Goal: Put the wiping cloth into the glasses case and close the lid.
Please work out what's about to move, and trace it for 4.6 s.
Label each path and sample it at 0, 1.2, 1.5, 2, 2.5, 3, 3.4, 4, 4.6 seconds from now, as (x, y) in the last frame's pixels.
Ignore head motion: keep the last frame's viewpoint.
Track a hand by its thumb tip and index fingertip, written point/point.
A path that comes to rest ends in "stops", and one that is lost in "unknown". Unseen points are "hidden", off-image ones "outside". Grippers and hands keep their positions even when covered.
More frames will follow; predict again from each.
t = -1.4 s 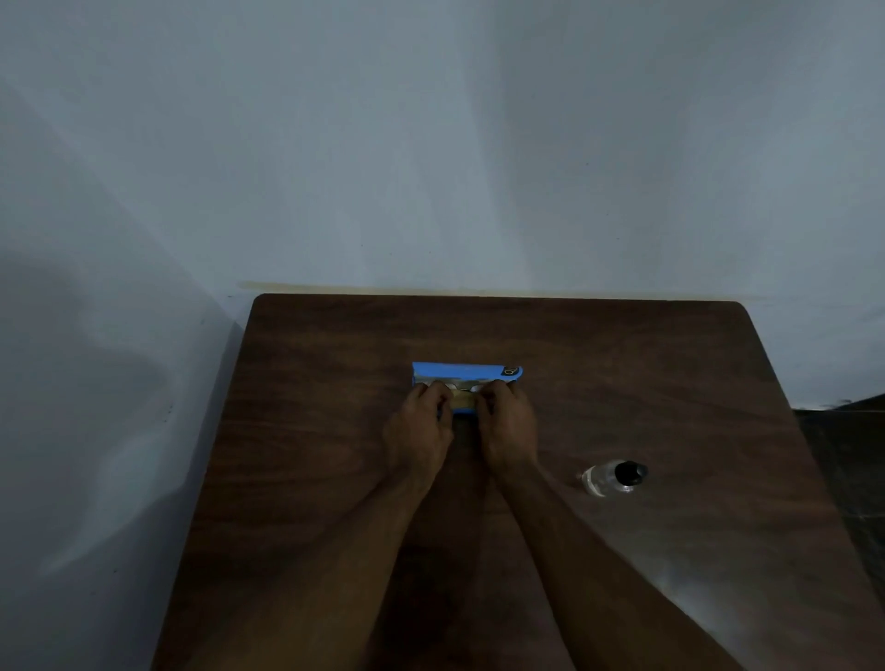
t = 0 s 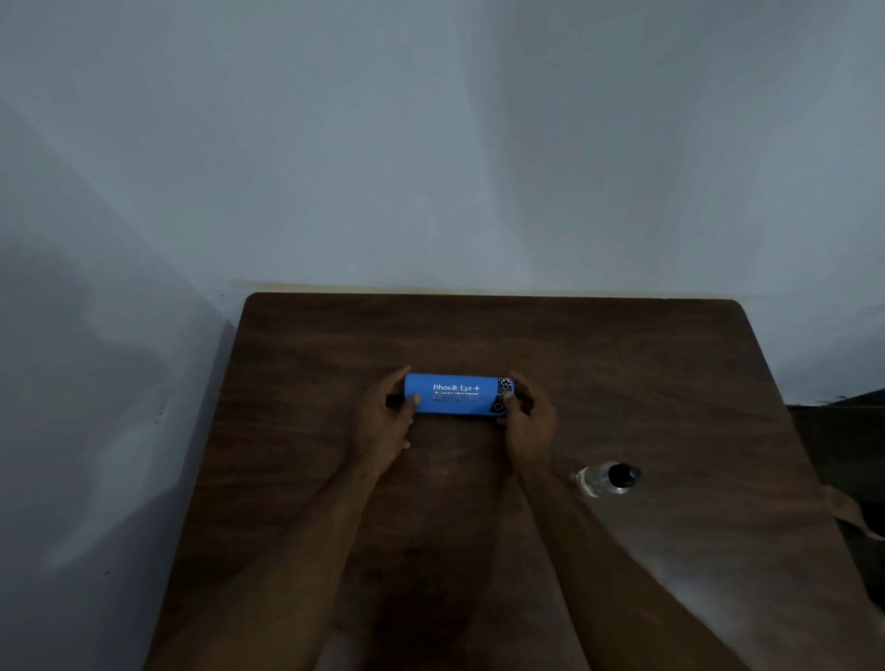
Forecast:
blue glasses case: (459, 394) (419, 331) stops
small clear bottle with black cap: (607, 479) (607, 479) (607, 479) (607, 479) (607, 479) (607, 479) (605, 458) (530, 313) (525, 320)
left hand: (418, 394)/(408, 365) (383, 327)/(367, 306) (383, 328)/(363, 306) (405, 370)/(350, 339) (453, 419)/(418, 377) (451, 422)/(426, 383) stops
right hand: (506, 395)/(511, 373) (468, 330)/(474, 313) (468, 328)/(475, 311) (458, 354)/(491, 328) (496, 469)/(503, 456) (571, 502)/(603, 506) (574, 448)/(595, 448) (518, 332)/(538, 312) (513, 338)/(535, 308)

